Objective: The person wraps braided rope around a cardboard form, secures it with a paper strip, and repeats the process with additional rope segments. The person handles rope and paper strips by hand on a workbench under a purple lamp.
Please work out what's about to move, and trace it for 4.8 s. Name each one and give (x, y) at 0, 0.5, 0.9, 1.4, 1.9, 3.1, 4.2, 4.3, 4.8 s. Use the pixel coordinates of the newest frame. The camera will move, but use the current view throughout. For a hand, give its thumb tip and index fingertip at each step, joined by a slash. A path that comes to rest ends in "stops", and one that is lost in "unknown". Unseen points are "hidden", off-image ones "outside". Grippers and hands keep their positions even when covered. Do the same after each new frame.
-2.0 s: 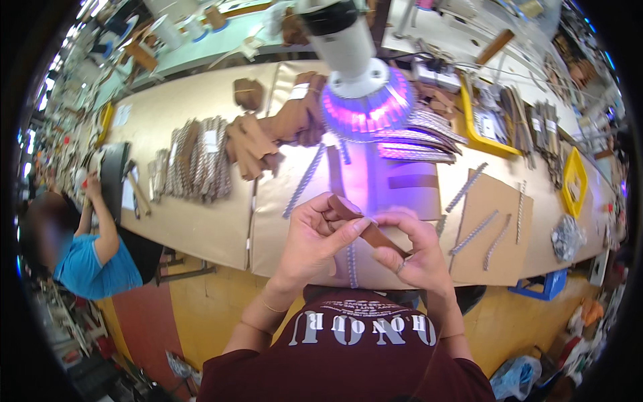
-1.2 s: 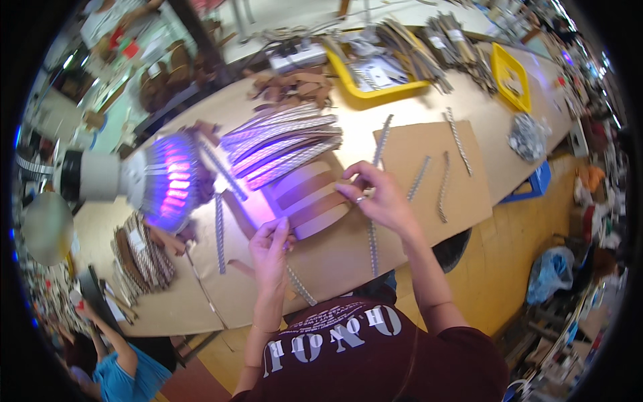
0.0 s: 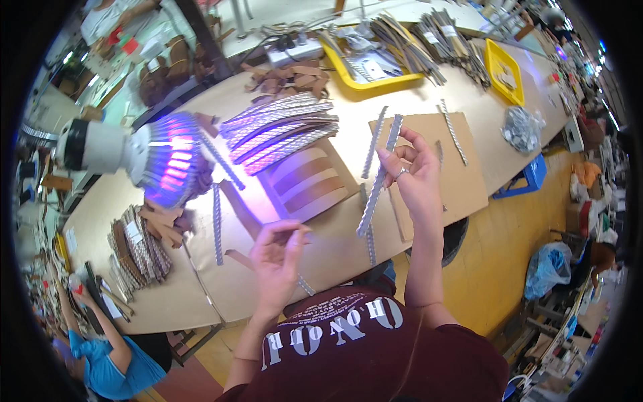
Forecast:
silver braided strip: (380, 176) (280, 269) (277, 263) (262, 201) (296, 241) (290, 181) (288, 187) stops
left hand: (300, 235)/(298, 223) (249, 229)/(268, 205) (256, 218)/(264, 193) (223, 159)/(235, 138) (293, 183)/(313, 180) (308, 213)/(296, 193) (319, 217)/(302, 192) (319, 216)/(302, 191) (314, 209)/(294, 185)
right hand: (380, 151)/(392, 130) (329, 285)/(320, 284) (323, 271)/(311, 270) (297, 219)/(288, 206) (293, 246)/(280, 242) (314, 166)/(316, 156) (304, 172)/(309, 167) stops

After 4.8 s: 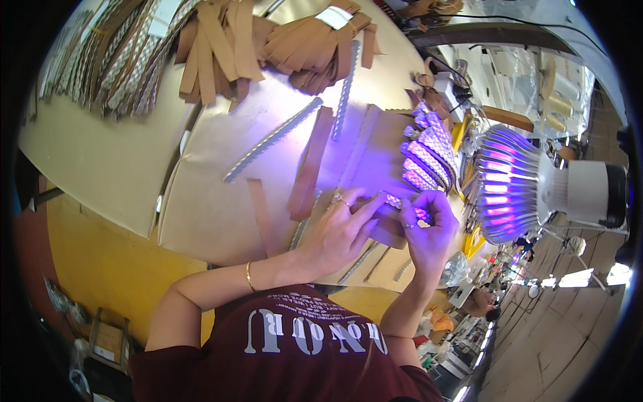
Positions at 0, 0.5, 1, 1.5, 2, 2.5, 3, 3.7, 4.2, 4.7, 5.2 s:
silver braided strip: (405, 206) (406, 212) (390, 204) (380, 195) (383, 196) (396, 199) (379, 193) (373, 192) (366, 192) (364, 184) (395, 196)
left hand: (372, 225)/(383, 196) (359, 219)/(372, 194) (352, 217)/(367, 192) (357, 228)/(381, 200) (370, 240)/(389, 205) (378, 235)/(388, 204) (377, 235)/(386, 203) (376, 237)/(394, 199) (378, 241)/(388, 199) (381, 237)/(391, 198) (379, 232)/(396, 199)
right hand: (405, 201)/(414, 205) (419, 222)/(427, 223) (412, 213)/(414, 213) (405, 207)/(400, 206) (409, 209)/(410, 203) (433, 216)/(446, 208) (408, 207)/(416, 206) (400, 204)/(405, 204) (394, 200)/(399, 203) (391, 189)/(381, 186) (441, 222)/(420, 205)

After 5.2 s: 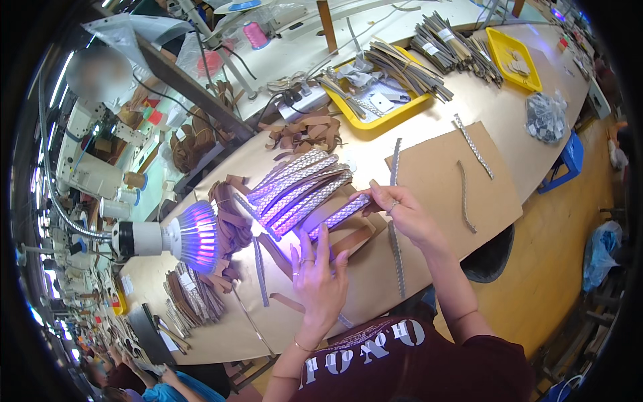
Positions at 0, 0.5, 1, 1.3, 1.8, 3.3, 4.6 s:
brown flat strip: (351, 241) (351, 241) (351, 241) (349, 250) (328, 228) stops
brown flat strip: (342, 217) (315, 195) (328, 195) hidden hidden hidden hidden
silver braided strip: (340, 215) (314, 192) (326, 193) hidden hidden hidden hidden
silver braided strip: (395, 164) (395, 164) (395, 164) (395, 164) (395, 164) (380, 233) hidden
left hand: (347, 252)/(323, 226) (323, 281)/(304, 267) (322, 267)/(316, 255) (330, 261)/(323, 257) (315, 251)/(303, 245) (348, 271)/(343, 243) (347, 263)/(346, 260)
right hand: (370, 187)/(350, 199) (351, 159)/(339, 159) (362, 189)/(366, 170) (358, 251)/(367, 235) (393, 181)/(399, 167) (396, 260)/(398, 254) (340, 253)/(333, 241)

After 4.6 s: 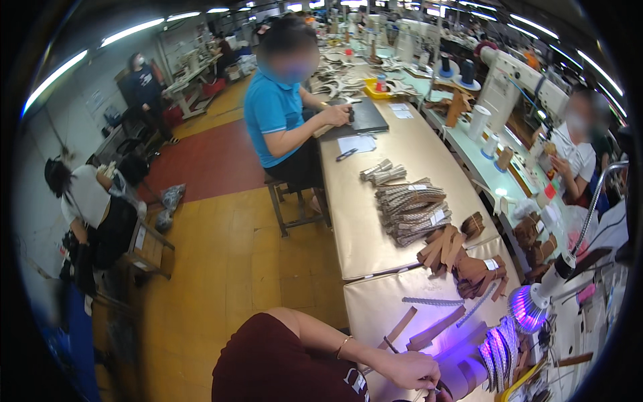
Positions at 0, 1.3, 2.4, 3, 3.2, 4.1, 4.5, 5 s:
silver braided strip: hidden outside outside (416, 396) (416, 389) (407, 390) stops
left hand: (427, 388)/(426, 386) outside (408, 398)/(411, 396) (394, 372)/(401, 376) (414, 367)/(417, 368) (375, 396)/(394, 396) outside unknown
right hand: (425, 376)/(435, 371) outside outside outside outside outside outside outside

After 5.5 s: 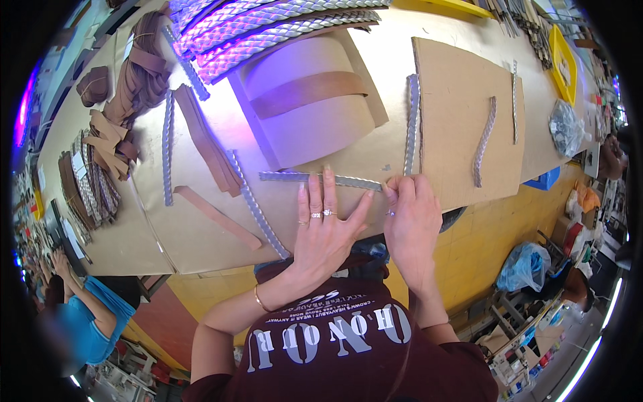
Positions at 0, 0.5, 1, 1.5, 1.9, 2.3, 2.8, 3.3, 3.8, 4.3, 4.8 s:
silver braided strip: (321, 180) (326, 177) (322, 176) (317, 181) (328, 180) (319, 183) (325, 183) (327, 179) (322, 181) (335, 182) (328, 181)
left hand: (361, 225)/(367, 191) (362, 222)/(371, 190) (362, 220)/(365, 191) (352, 228)/(346, 190) (362, 230)/(360, 192) (350, 223)/(332, 184) (356, 233)/(346, 195) (362, 230)/(353, 192) (351, 225)/(342, 192) (361, 232)/(350, 192) (354, 233)/(335, 190)
right hand: (390, 190)/(394, 188) (397, 189)/(405, 180) (370, 194)/(377, 192) (376, 189)/(371, 194) (357, 183)/(372, 180) (319, 209)/(326, 203) (368, 183)/(373, 179) (356, 180)/(362, 173) (312, 208)/(328, 202) (364, 191)/(386, 186) (358, 191)/(376, 186)

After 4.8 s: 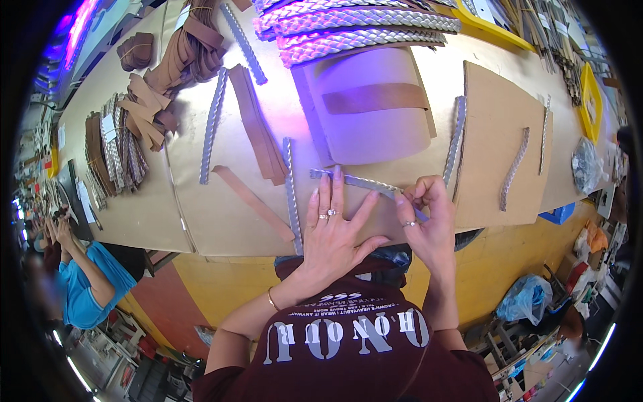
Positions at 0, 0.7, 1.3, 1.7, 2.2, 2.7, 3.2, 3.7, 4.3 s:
left hand: (384, 238)/(372, 194) (376, 243)/(354, 204) (359, 223)/(345, 192) (359, 223)/(356, 193) (360, 223)/(354, 194) (360, 223)/(340, 191) (358, 222)/(337, 179) (358, 223)/(354, 187) (357, 224)/(360, 191)
right hand: (397, 198)/(415, 195) (403, 210)/(412, 208) (396, 205)/(402, 198) (371, 217)/(385, 207) (371, 198)/(379, 181) (381, 207)/(392, 200) (382, 203)/(392, 196) (381, 202)/(390, 192) (399, 210)/(411, 205)

